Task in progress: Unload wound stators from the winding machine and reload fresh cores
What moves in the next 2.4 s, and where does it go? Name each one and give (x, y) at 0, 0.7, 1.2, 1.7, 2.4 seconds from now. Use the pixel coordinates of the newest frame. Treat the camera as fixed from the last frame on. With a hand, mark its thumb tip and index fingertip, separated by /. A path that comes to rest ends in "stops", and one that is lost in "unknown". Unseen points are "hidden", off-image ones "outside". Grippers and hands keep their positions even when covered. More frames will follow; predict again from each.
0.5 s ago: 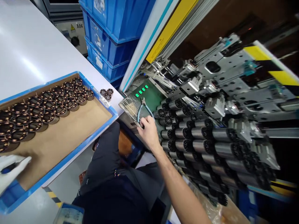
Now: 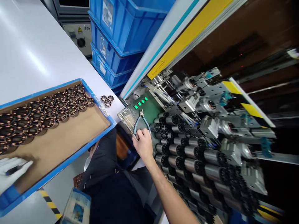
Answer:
right hand: (136, 137)/(137, 139) (133, 134)/(136, 139) (133, 135)/(137, 140) (133, 135)/(138, 141) (129, 138)/(134, 142)

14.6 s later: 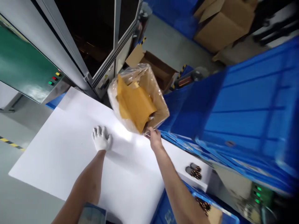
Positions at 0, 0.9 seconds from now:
right hand: (148, 125)/(147, 127) (132, 110)/(134, 109)

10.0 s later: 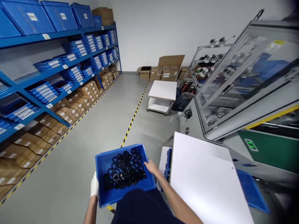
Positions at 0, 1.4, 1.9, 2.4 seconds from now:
blue crate of black rings: (124, 173) (139, 89) (143, 78) (147, 71)
left hand: (97, 172)/(102, 172) (128, 86)/(128, 88) (135, 76)/(135, 78) (139, 69)/(139, 71)
right hand: (142, 160)/(144, 160) (148, 88)/(149, 89) (152, 77)/(153, 78) (154, 72)/(154, 73)

